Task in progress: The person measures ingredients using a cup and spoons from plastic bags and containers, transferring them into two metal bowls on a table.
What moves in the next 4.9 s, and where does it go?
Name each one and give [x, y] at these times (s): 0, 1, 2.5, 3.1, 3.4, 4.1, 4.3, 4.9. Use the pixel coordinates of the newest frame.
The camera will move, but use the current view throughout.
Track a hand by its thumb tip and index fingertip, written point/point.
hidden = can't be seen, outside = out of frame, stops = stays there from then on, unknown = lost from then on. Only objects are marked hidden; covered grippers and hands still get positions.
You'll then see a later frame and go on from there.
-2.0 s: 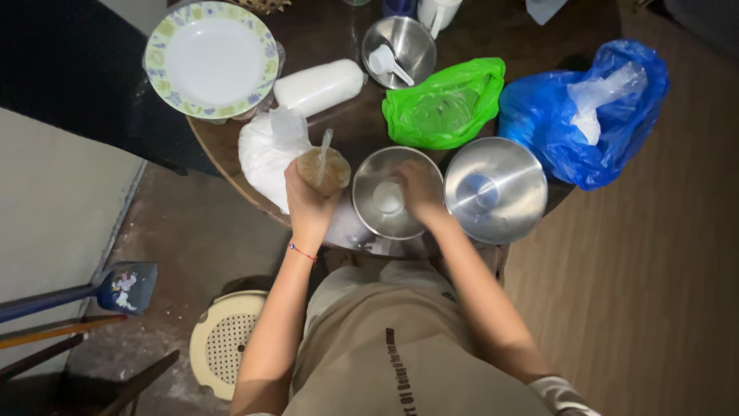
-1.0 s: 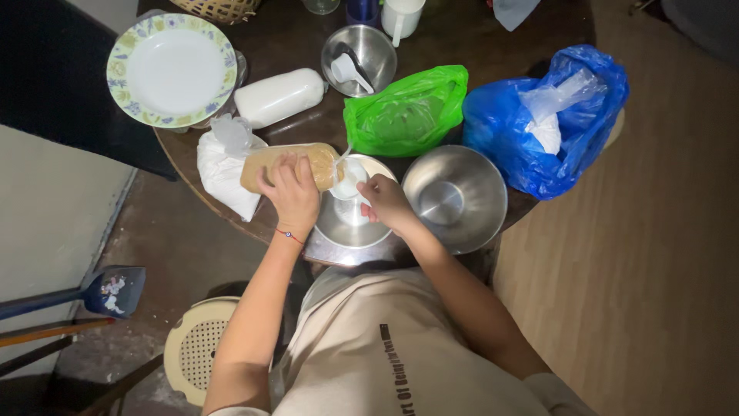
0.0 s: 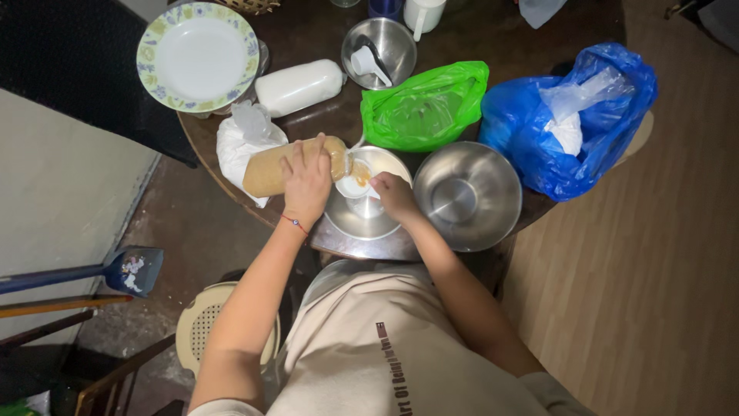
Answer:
clear plastic bag of brown sugar: [293, 166] [296, 205] [316, 241] [313, 240] [313, 242] [321, 244] stops
left hand: [324, 162]/[322, 150] [336, 176]/[326, 160] [328, 188]/[325, 202] [327, 189]/[319, 205] [327, 194]/[317, 204] [342, 194]/[330, 198] [336, 195]/[331, 199] [335, 195]/[333, 197]
right hand: [372, 182]/[373, 185] [355, 190]/[342, 189] [345, 204]/[323, 203] [341, 206]/[323, 207] [350, 205]/[323, 210] [351, 210]/[338, 212] [350, 211]/[337, 214] [350, 205]/[338, 208]

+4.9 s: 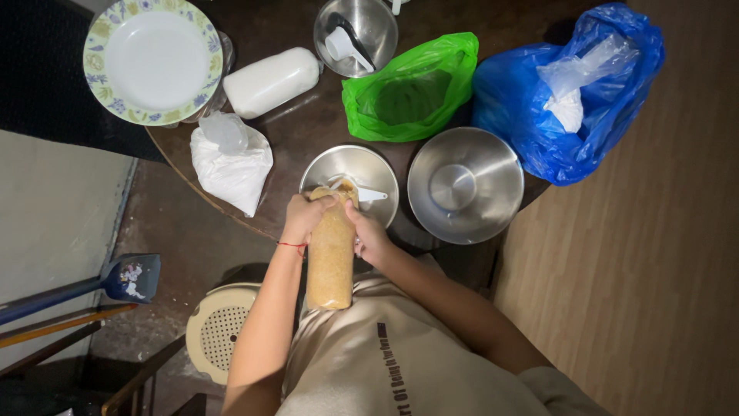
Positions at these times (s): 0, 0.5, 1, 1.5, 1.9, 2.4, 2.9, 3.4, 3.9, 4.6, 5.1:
left hand: [333, 197]/[331, 198] [325, 192]/[319, 197] [319, 192]/[318, 195] [334, 193]/[321, 202] [327, 200]/[321, 198] [326, 199]/[329, 195] [327, 190]/[328, 200] [317, 197]/[319, 199] [341, 198]/[325, 200] [330, 201]/[329, 193] [330, 197]/[321, 198]

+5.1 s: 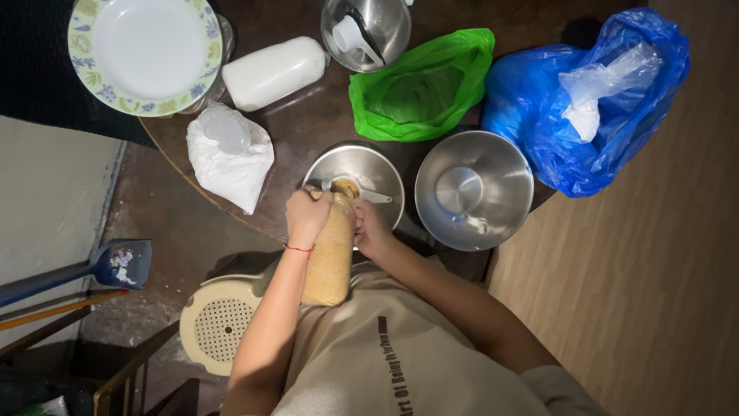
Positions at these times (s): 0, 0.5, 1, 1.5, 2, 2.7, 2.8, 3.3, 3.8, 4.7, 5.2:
clear plastic bag of brown sugar: [330, 248] [326, 247] [325, 247] [327, 250] [327, 251] [326, 251] [327, 251] [326, 252] [325, 253] [296, 260] [299, 262]
left hand: [329, 192]/[319, 192] [332, 192]/[318, 191] [332, 195]/[325, 190] [332, 195]/[320, 195] [333, 197]/[319, 196] [329, 196]/[317, 195] [327, 197]/[318, 193] [337, 201]/[321, 198] [328, 197]/[311, 194] [310, 192]/[295, 206] [329, 204]/[311, 211]
right hand: [359, 204]/[346, 210] [345, 205]/[339, 208] [349, 202]/[340, 205] [354, 208]/[350, 210] [354, 209]/[350, 208] [355, 203]/[349, 206] [353, 202]/[343, 207] [349, 210]/[341, 208] [350, 209]/[338, 215] [316, 216]/[304, 215] [319, 214]/[310, 217]

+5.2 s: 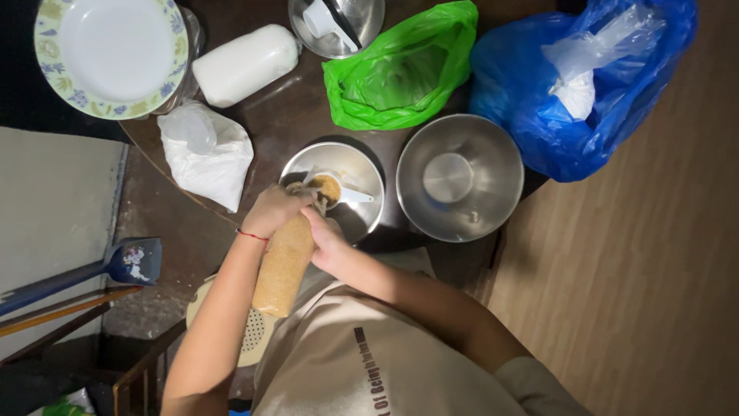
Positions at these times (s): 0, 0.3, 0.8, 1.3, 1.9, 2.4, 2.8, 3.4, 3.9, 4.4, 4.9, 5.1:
clear plastic bag of brown sugar: [285, 254] [291, 260] [300, 261] [299, 259] [302, 256] [308, 256] [309, 255] [307, 261] [285, 261] [293, 232] [288, 175] [275, 150]
left hand: [312, 194]/[295, 203] [299, 201]/[289, 210] [305, 205]/[292, 216] [298, 202]/[285, 210] [303, 204]/[294, 209] [304, 200]/[298, 211] [311, 200]/[300, 212] [302, 194]/[294, 211] [281, 201]/[280, 202] [278, 215]/[272, 190] [284, 178]/[269, 137] [268, 151]/[254, 117]
right hand: [303, 205]/[294, 209] [301, 213]/[289, 217] [315, 212]/[304, 217] [318, 210]/[310, 217] [327, 210]/[321, 214] [330, 202]/[325, 210] [331, 208]/[325, 211] [332, 210]/[323, 217] [319, 212]/[314, 213] [327, 206]/[321, 204] [318, 143]/[312, 136] [299, 115]/[291, 110]

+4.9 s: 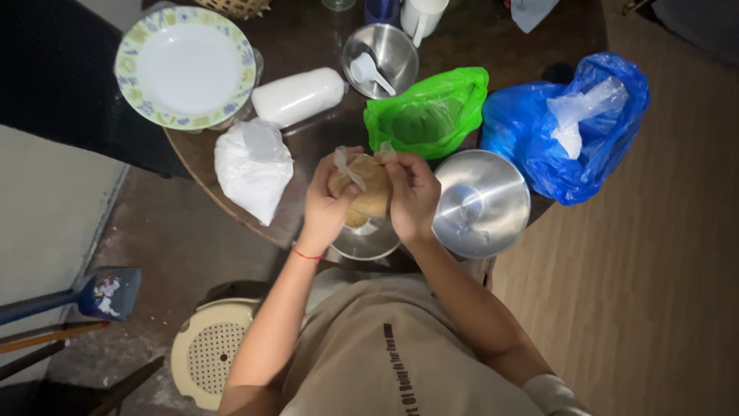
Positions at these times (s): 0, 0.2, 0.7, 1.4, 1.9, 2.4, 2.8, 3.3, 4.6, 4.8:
clear plastic bag of brown sugar: [361, 187] [353, 165] [335, 124] [328, 135] [330, 129] [331, 132] [331, 134] [330, 137] [330, 139] [330, 130]
left hand: [357, 189]/[350, 154] [345, 166]/[341, 136] [326, 123]/[320, 96] [314, 127]/[312, 115] [316, 137]/[317, 110] [320, 136]/[318, 113] [322, 139]/[320, 116] [319, 140]/[320, 118] [318, 141]/[314, 117] [319, 150]/[297, 107]
right hand: [392, 162]/[387, 156] [380, 138]/[374, 134] [353, 103]/[349, 101] [346, 136]/[348, 111] [371, 229]/[371, 216] [372, 229]/[371, 213] [370, 232]/[376, 215] [369, 236]/[375, 217] [369, 194]/[373, 176] [353, 163]/[361, 117]

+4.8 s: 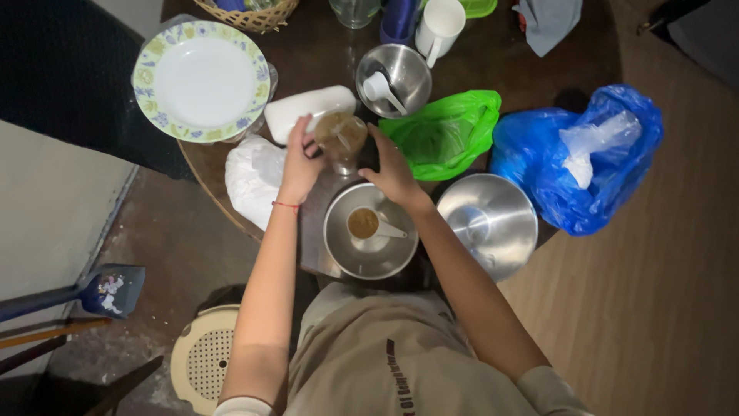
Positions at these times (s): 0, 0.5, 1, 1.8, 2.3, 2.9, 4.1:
clear plastic bag of brown sugar: [341, 140] [339, 131] [340, 224] [344, 279] [351, 278] [345, 281] [324, 266]
left hand: [329, 159]/[310, 115] [345, 151]/[330, 133] [352, 251]/[319, 176] [350, 254]/[346, 235] [357, 251]/[352, 237] [364, 260]/[354, 242] [312, 255]/[323, 224]
right hand: [362, 174]/[373, 129] [341, 161]/[349, 133] [354, 245]/[352, 212] [365, 238]/[343, 239] [362, 236]/[348, 241] [364, 247]/[351, 247] [382, 235]/[389, 214]

